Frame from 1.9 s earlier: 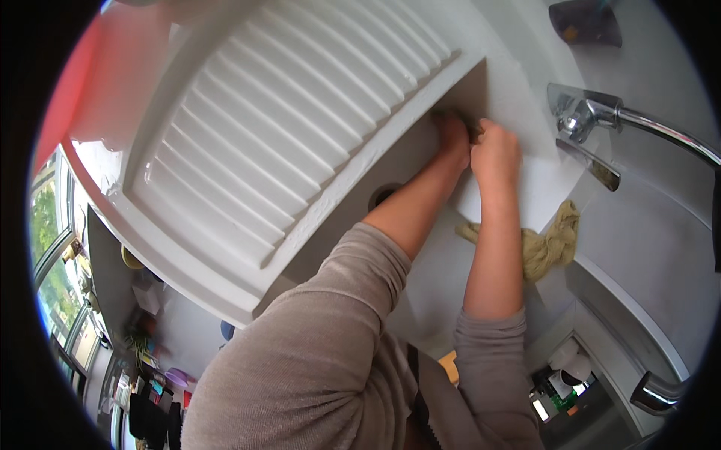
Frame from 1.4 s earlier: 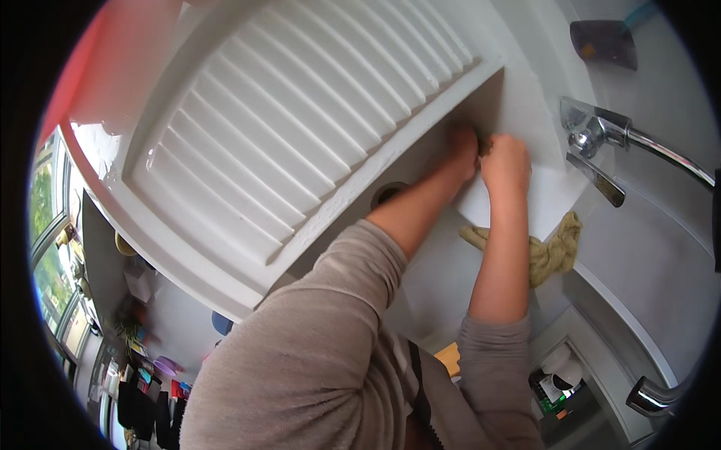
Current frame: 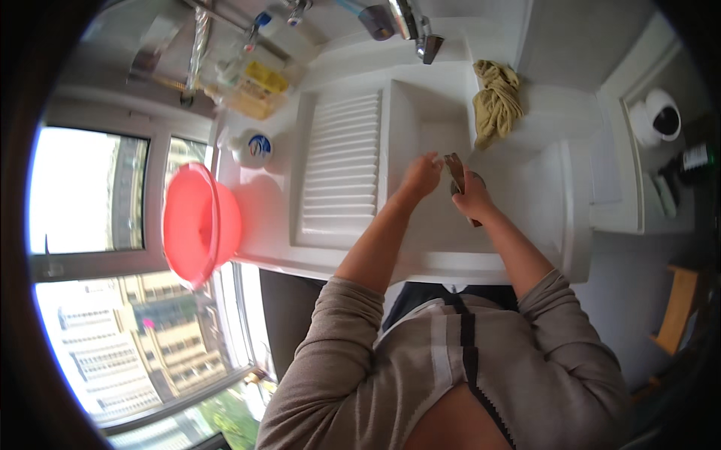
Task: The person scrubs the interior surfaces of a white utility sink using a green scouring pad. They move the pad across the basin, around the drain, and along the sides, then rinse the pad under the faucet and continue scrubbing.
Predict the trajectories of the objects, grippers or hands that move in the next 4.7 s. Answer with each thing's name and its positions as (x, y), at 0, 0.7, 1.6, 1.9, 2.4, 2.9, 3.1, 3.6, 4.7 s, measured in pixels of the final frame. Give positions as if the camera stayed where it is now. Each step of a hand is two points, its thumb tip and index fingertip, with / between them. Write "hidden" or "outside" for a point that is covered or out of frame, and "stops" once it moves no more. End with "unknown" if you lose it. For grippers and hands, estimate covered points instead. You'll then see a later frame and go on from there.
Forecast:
wooden scrub brush with green pad: (462, 186) (422, 169) (422, 143) (404, 133) (425, 140) (395, 110) (415, 128) (394, 135) (391, 163)
left hand: (440, 162)/(436, 157) (397, 121)/(407, 111) (394, 122)/(401, 112) (393, 112)/(400, 102) (388, 83)/(389, 85) (385, 82)/(387, 83) (387, 81)/(387, 81) (389, 82)/(390, 82) (393, 83)/(396, 82)
right hand: (454, 195)/(466, 168) (424, 162)/(421, 161) (419, 137)/(420, 132) (408, 130)/(408, 125) (420, 134)/(420, 127) (392, 113)/(393, 104) (413, 123)/(415, 113) (394, 138)/(396, 131) (388, 167)/(391, 157)

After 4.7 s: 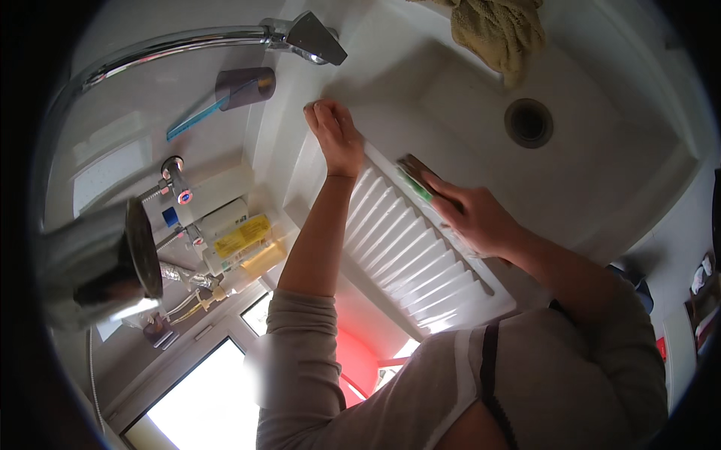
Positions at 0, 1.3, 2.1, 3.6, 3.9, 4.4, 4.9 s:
wooden scrub brush with green pad: (434, 191) (456, 128) (504, 116) (490, 81) (529, 106) (504, 85) (455, 12)
left hand: (339, 110)/(340, 107) (342, 108)/(343, 107) (345, 107)/(344, 106) (359, 88)/(354, 85) stops
right hand: (437, 203)/(427, 182) (458, 137)/(445, 119) (520, 130)/(499, 103) (494, 94)/(477, 65) (537, 119)/(515, 90) (506, 86)/(480, 53) (462, 26)/outside

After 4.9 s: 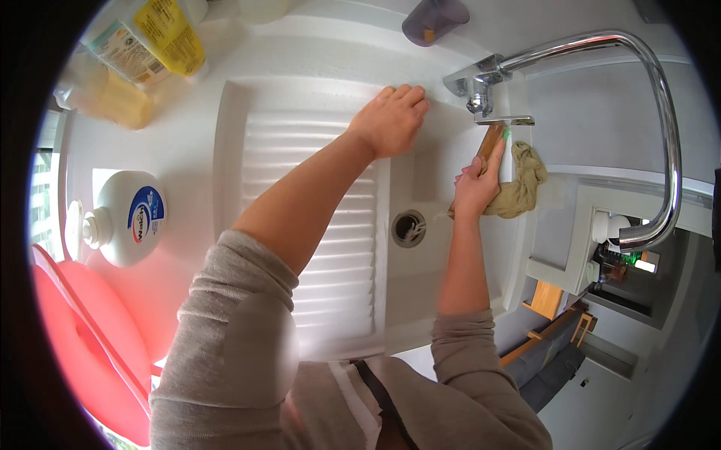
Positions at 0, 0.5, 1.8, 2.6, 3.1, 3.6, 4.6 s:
wooden scrub brush with green pad: (482, 157) (460, 168) (484, 258) (464, 229) (433, 234) (410, 236) (410, 211)
left hand: (413, 117)/(415, 112) (419, 117)/(420, 113) (398, 100)/(398, 96) (384, 93)/(387, 87) (385, 93)/(385, 89) (379, 93)/(384, 87) (396, 107)/(388, 103)
right hand: (472, 163)/(497, 141) (460, 170)/(481, 152) (484, 266)/(480, 252) (462, 224)/(462, 211) (435, 219)/(448, 204) (408, 222)/(422, 204) (395, 203)/(419, 196)

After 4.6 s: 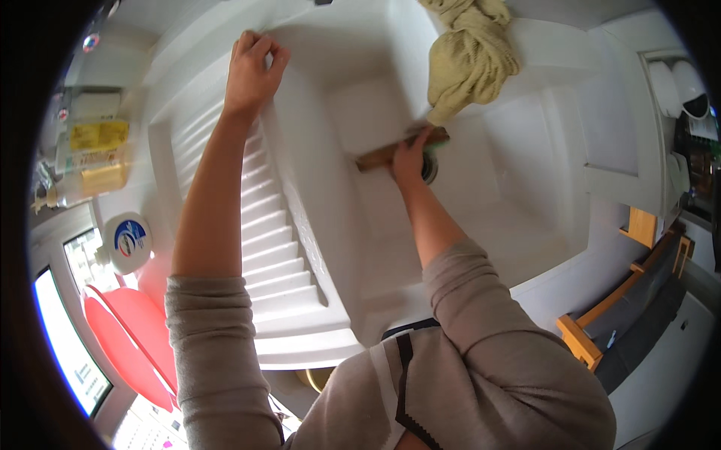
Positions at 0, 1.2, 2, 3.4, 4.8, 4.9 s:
wooden scrub brush with green pad: (402, 148) (388, 150) (429, 151) (448, 190) (450, 192) (439, 171)
left hand: (259, 69)/(252, 72) (396, 162)/(402, 134) (432, 168)/(444, 145) (444, 200)/(463, 185) (450, 204)/(467, 189) (438, 183)/(457, 171)
right hand: (380, 147)/(406, 128) (541, 208)/(544, 186) (543, 208)/(541, 191) stops

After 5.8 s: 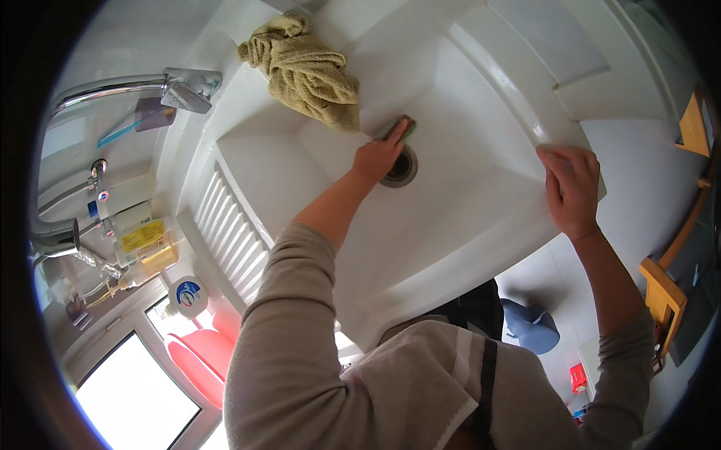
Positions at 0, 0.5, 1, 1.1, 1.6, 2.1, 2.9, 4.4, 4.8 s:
wooden scrub brush with green pad: (392, 136) (405, 127) (413, 119) (399, 132) (380, 147) (392, 141) (417, 140) (395, 155) (401, 151)
left hand: (399, 145)/(404, 119) (408, 136)/(413, 111) (419, 128)/(426, 105) (405, 139)/(412, 114) (385, 158)/(390, 132) (399, 151)/(400, 124) (426, 152)/(418, 122) (404, 162)/(384, 134) (415, 156)/(397, 123)

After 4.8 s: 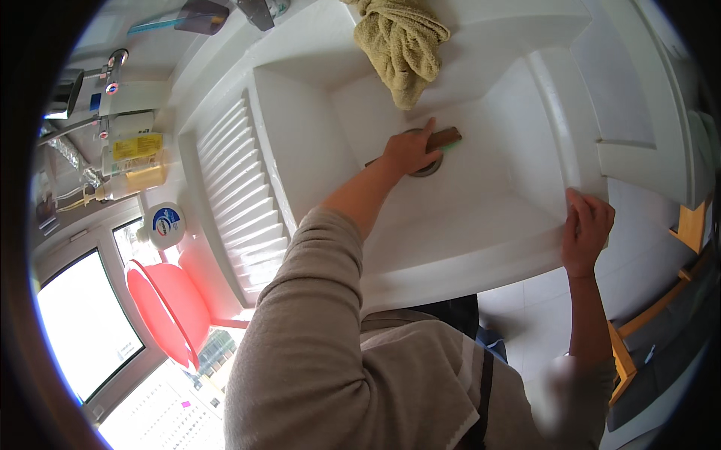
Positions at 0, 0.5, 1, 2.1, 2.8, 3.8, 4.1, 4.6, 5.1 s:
wooden scrub brush with green pad: (428, 144) (420, 146) (409, 134) (400, 133) (434, 125) (419, 130) (431, 128) (447, 126) (426, 130)
left hand: (441, 153)/(434, 116) (432, 155)/(426, 120) (420, 140)/(404, 124) (403, 136)/(388, 143) (436, 129)/(419, 141) (419, 127)/(404, 144) (428, 130)/(413, 146) (448, 125)/(433, 144) (423, 130)/(409, 147)

